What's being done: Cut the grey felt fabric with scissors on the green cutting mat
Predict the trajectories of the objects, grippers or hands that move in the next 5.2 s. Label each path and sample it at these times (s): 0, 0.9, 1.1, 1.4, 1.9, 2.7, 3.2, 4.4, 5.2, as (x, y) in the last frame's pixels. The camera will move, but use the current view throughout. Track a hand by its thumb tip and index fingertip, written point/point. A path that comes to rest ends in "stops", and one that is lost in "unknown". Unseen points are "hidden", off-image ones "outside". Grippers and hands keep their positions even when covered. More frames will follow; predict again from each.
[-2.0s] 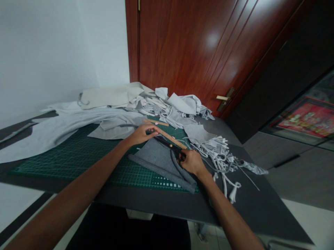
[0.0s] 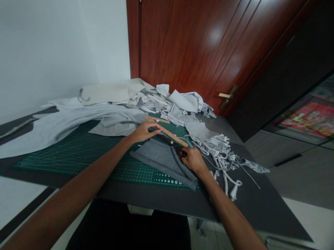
black tailor scissors: (172, 142) (186, 141) (189, 137) (185, 134) (176, 132) (180, 131) (177, 132) (175, 140) (179, 138)
dark grey felt piece: (161, 158) (162, 159) (162, 159) (162, 159) (161, 158) (152, 150) (140, 155) (137, 150) (136, 151)
thin dark grey felt strip: hidden (160, 134) (133, 123) stops
left hand: (161, 132)/(161, 131) (156, 126)/(155, 126) (156, 129)/(156, 129) (160, 133)/(163, 130) (165, 145)/(168, 145) (172, 153)/(177, 149) (159, 145)/(159, 148) (157, 130)/(154, 137) (156, 129)/(149, 137)
right hand: (183, 154)/(182, 156) (193, 152)/(195, 154) (192, 149)/(193, 152) (187, 146)/(189, 148) (179, 143)/(181, 143) (182, 143)/(184, 142) (179, 143)/(182, 142) (185, 150)/(186, 148) (188, 147)/(187, 143)

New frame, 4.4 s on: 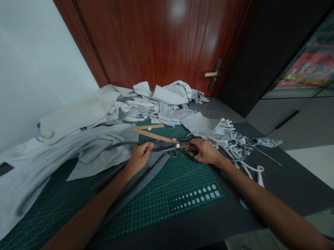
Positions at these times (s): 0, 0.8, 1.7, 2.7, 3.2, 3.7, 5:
dark grey felt piece: (138, 177) (137, 180) (140, 181) (141, 182) (140, 186) stops
left hand: (153, 143)/(152, 152) (152, 145)/(147, 155) (159, 149)/(161, 153) (162, 151)/(162, 156) (163, 158)/(154, 166) stops

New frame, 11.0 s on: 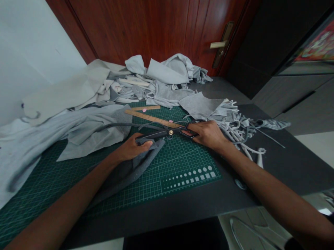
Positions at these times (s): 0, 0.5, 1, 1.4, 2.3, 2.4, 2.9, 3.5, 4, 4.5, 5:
black tailor scissors: (171, 132) (172, 129) (175, 123) (176, 123) (179, 121) (179, 122) (178, 125) (178, 125) (178, 123) (175, 126) (173, 127)
dark grey felt piece: (130, 167) (132, 165) (136, 157) (136, 158) (131, 163) (132, 161) (129, 162) (128, 160) (125, 159) (130, 159) (129, 162)
left hand: (152, 143)/(146, 147) (155, 141)/(152, 142) (142, 125)/(142, 128) (149, 129)/(146, 127) (145, 125)/(146, 131) (144, 125)/(145, 131) (140, 123)/(142, 129) (143, 127)/(145, 124) (137, 122)/(139, 124) (142, 124)/(143, 127) (145, 128)/(146, 131)
right hand: (186, 132)/(189, 133) (190, 131)/(189, 130) (192, 129)/(191, 128) (191, 129)/(191, 128) (189, 131)/(191, 131) (189, 132)/(191, 131) (189, 134)/(191, 133) (192, 131)/(192, 131) (193, 129)/(192, 129) (190, 132)/(190, 132) (186, 137)/(188, 136)

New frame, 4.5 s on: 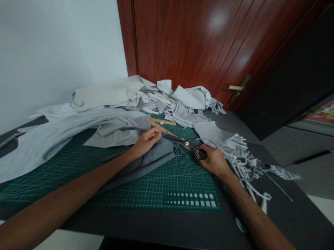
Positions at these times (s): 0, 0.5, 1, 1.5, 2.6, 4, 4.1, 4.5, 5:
black tailor scissors: (187, 144) (185, 145) (184, 145) (184, 145) (185, 144) (181, 147) stops
left hand: (162, 135)/(161, 137) (165, 139)/(163, 141) (165, 140)/(163, 140) (165, 139)/(164, 138) (161, 134)/(162, 140) (165, 144)/(165, 145) stops
right hand: (199, 154)/(199, 154) (195, 157)/(196, 157) (192, 160)/(193, 158) (190, 160)/(192, 156) (187, 158)/(193, 157) (187, 161)/(192, 160) stops

